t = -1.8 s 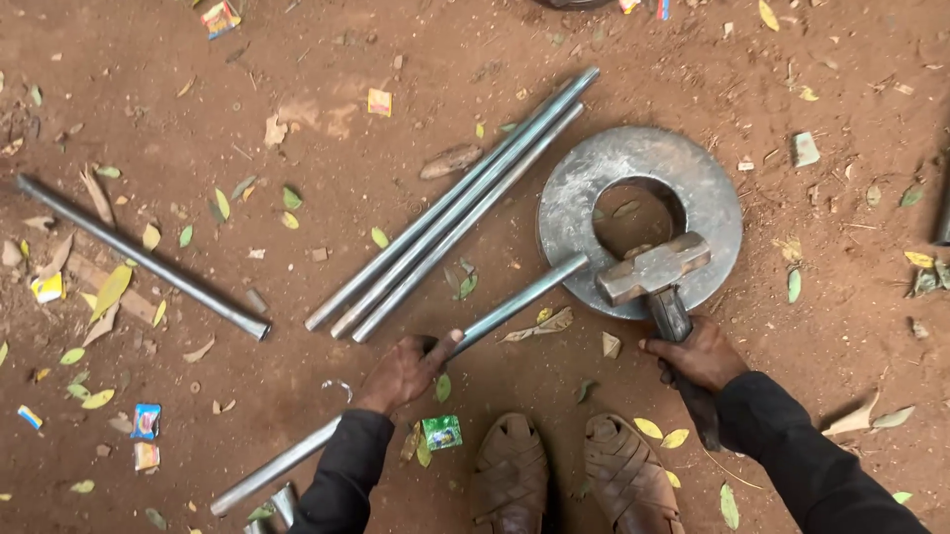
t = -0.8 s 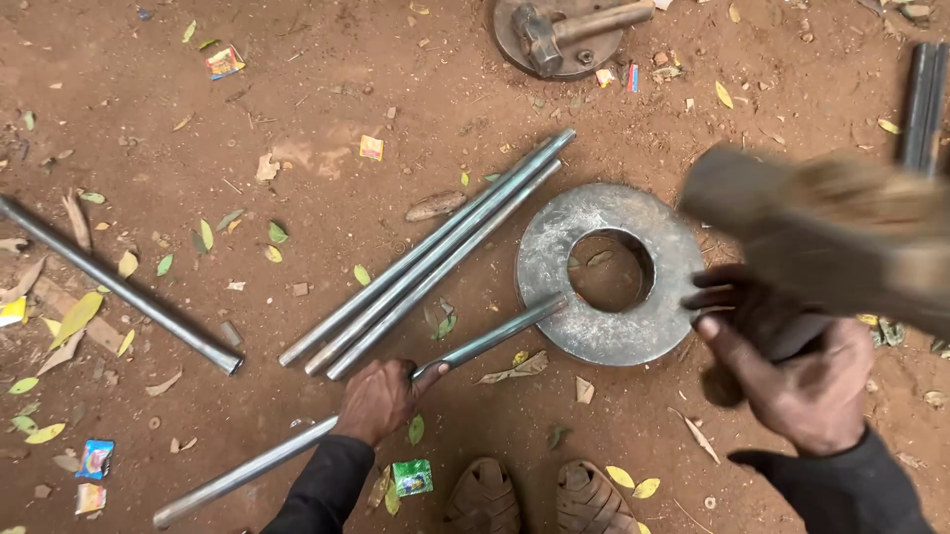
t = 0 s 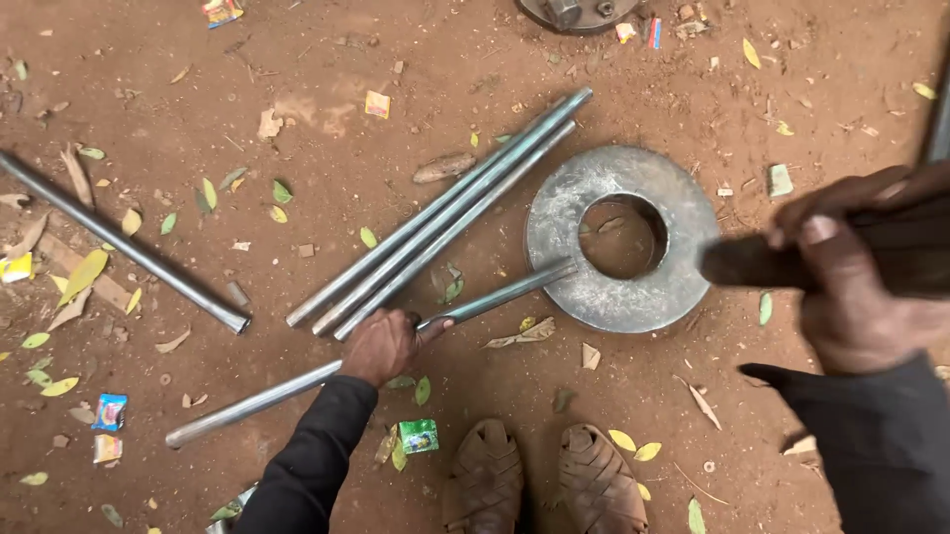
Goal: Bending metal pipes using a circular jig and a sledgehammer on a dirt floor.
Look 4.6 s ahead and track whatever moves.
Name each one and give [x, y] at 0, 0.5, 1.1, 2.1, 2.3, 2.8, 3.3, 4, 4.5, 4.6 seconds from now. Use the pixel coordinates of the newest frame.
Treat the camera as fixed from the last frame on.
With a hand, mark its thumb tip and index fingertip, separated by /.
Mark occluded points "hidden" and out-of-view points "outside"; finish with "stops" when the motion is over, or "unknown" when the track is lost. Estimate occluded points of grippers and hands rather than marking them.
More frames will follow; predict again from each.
sledgehammer with dark handle: [883, 245] [762, 224] [653, 261] [693, 241] [635, 303] [646, 316] [850, 215] [720, 221] [689, 244] [705, 245]
shiny steel pipe: [378, 352] [376, 342] [373, 342] [369, 353] [366, 356] [363, 362] [371, 356] [360, 356] [347, 363] [352, 363]
left hand: [443, 324]/[411, 335] [445, 325]/[406, 330] [442, 327]/[398, 337] [443, 327]/[404, 331] [441, 327]/[402, 335] [434, 336]/[405, 328] [443, 332]/[404, 343] [434, 334]/[392, 342] [426, 340]/[383, 346] [427, 338]/[391, 346]
right hand: [794, 215]/[815, 202] [700, 285]/[713, 278] [631, 309]/[642, 284] [647, 293]/[659, 278] [615, 345]/[626, 335] [633, 365]/[650, 330] [728, 260]/[743, 264] [663, 277]/[666, 280] [653, 300]/[657, 287] [649, 305]/[655, 295]

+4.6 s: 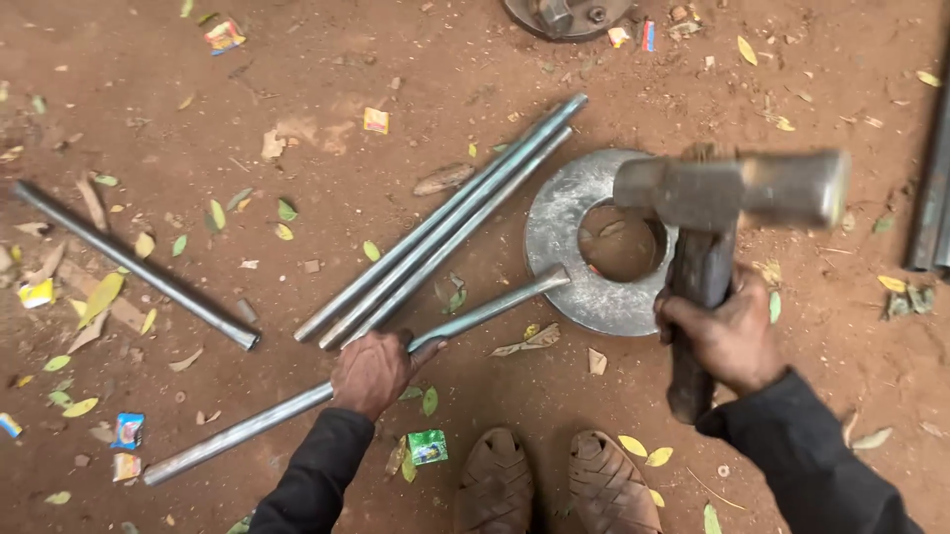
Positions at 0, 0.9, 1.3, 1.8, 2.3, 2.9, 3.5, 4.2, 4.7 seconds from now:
sledgehammer with dark handle: [707, 245] [633, 310] [673, 333] [710, 341] [710, 341] [710, 341] [679, 327] [650, 311] [641, 308]
shiny steel pipe: [364, 375] [351, 371] [387, 339] [144, 296] [427, 327] [440, 367] [385, 352] [400, 321] [389, 329]
left hand: [437, 348]/[402, 356] [427, 345]/[387, 354] [396, 347]/[379, 334] [244, 268]/[244, 309] [384, 309]/[453, 359] [486, 356]/[450, 368] [411, 333]/[444, 317] [432, 315]/[388, 335] [423, 315]/[384, 338]
right hand: [657, 307]/[663, 296] [611, 348]/[619, 348] [653, 374]/[679, 364] [674, 292]/[692, 266] [566, 322]/[560, 281] [540, 347]/[523, 313] [665, 349]/[699, 320] [654, 328]/[647, 335] [647, 328]/[631, 320]

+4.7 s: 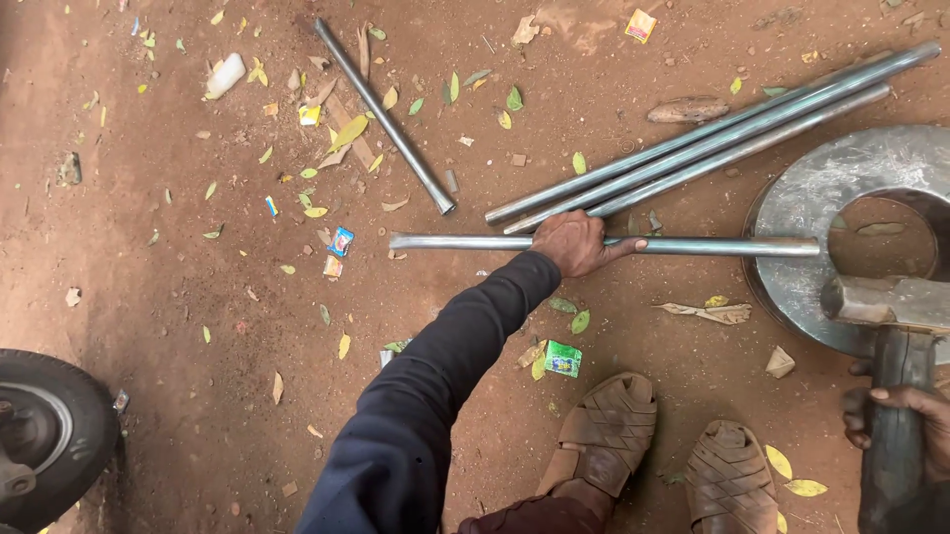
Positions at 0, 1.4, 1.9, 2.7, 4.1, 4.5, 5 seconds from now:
sledgehammer with dark handle: [902, 366] outside outside outside [932, 405] [891, 396] outside
shiny steel pipe: [597, 245] [588, 240] [591, 245] [587, 242] [597, 232] [589, 232] [588, 226]
left hand: [642, 247]/[584, 251] [661, 256]/[599, 245] [662, 252]/[602, 245] [664, 256]/[600, 249] [658, 253]/[602, 234] [641, 241]/[581, 236] [636, 236]/[578, 233]
right hand: [882, 393]/[860, 374] outside outside outside [869, 439]/[910, 416] [839, 426]/[874, 415] [919, 411]/[906, 421]

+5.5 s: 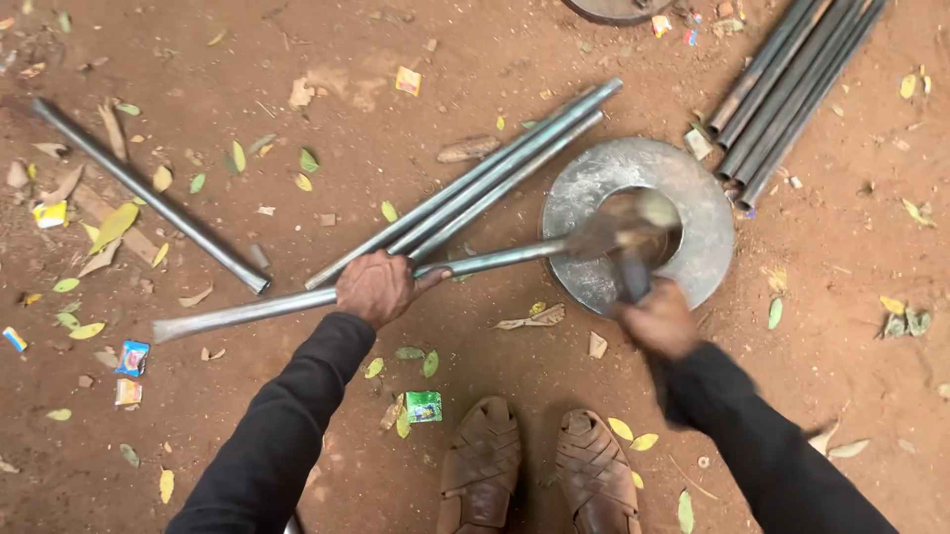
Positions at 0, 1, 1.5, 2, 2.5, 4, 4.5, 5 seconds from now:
sledgehammer with dark handle: [634, 271] [688, 224] [633, 279] [681, 233] [661, 310] [670, 318] [665, 318] [659, 302]
shiny steel pipe: [378, 288] [374, 294] [375, 293] [376, 298] [374, 308] [399, 305] [401, 306] [401, 292]
left hand: [446, 277]/[395, 287] [446, 282]/[392, 295] [442, 285]/[389, 303] [446, 291]/[393, 303] [426, 296]/[387, 302] [393, 326]/[375, 301] [449, 305]/[427, 272] [419, 297]/[408, 275]
right hand: [622, 299]/[643, 287] [659, 266]/[667, 258] [617, 312]/[624, 304] [643, 270]/[658, 259] [644, 335]/[647, 340] [646, 346]/[657, 352] [641, 346]/[649, 353] [633, 331]/[641, 342]

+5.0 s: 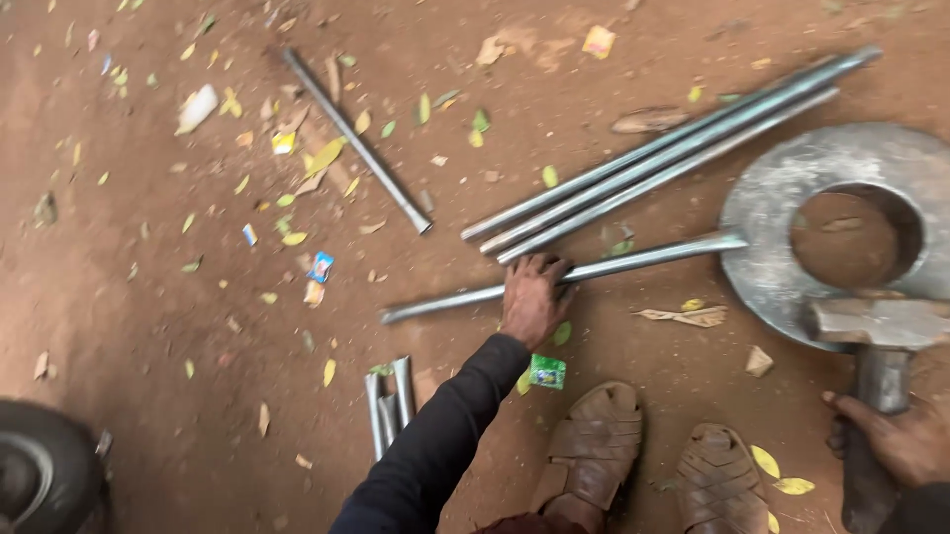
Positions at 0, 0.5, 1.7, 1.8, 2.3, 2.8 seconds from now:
sledgehammer with dark handle: [882, 378] [868, 375] [894, 378] [876, 367] [848, 312] [835, 302]
shiny steel pipe: [557, 277] [554, 282] [490, 321] [443, 360] [435, 512] [414, 478]
left hand: [574, 287]/[568, 262] [556, 296]/[549, 266] [505, 326]/[493, 306] [459, 361]/[445, 347] [448, 518]/[423, 496] [429, 494]/[403, 475]
right hand: [826, 401]/[834, 417] [832, 392]/[839, 413] [835, 406]/[851, 420] [830, 397]/[844, 406] [806, 335]/[815, 351] [797, 327]/[800, 334]

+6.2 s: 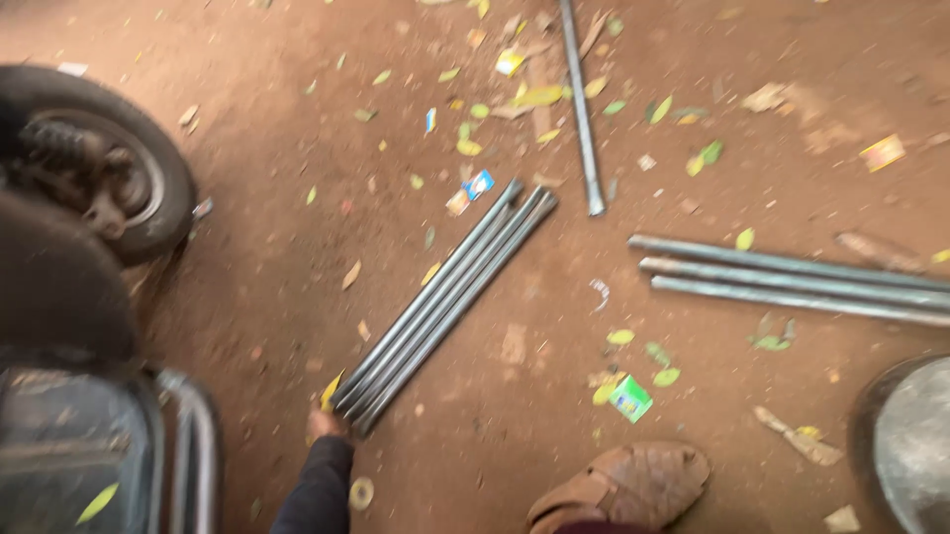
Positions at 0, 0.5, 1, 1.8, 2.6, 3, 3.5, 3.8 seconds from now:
shiny steel pipe: [457, 311] [466, 302] [466, 297] [826, 279] stops
shiny steel pipe: [809, 304] [809, 304] [809, 304] [809, 304] [917, 354] [879, 347] [727, 407] [733, 410]
bunch of steel pipes with flattened ends: [433, 301] [442, 289] [444, 287] [748, 253] stops
left hand: [314, 389]/[335, 388] [326, 377]/[337, 381] [309, 389]/[338, 390] [549, 251]/[539, 236] [861, 348]/[852, 315] [852, 353]/[838, 316] [717, 389]/[668, 381] [713, 397]/[684, 376]

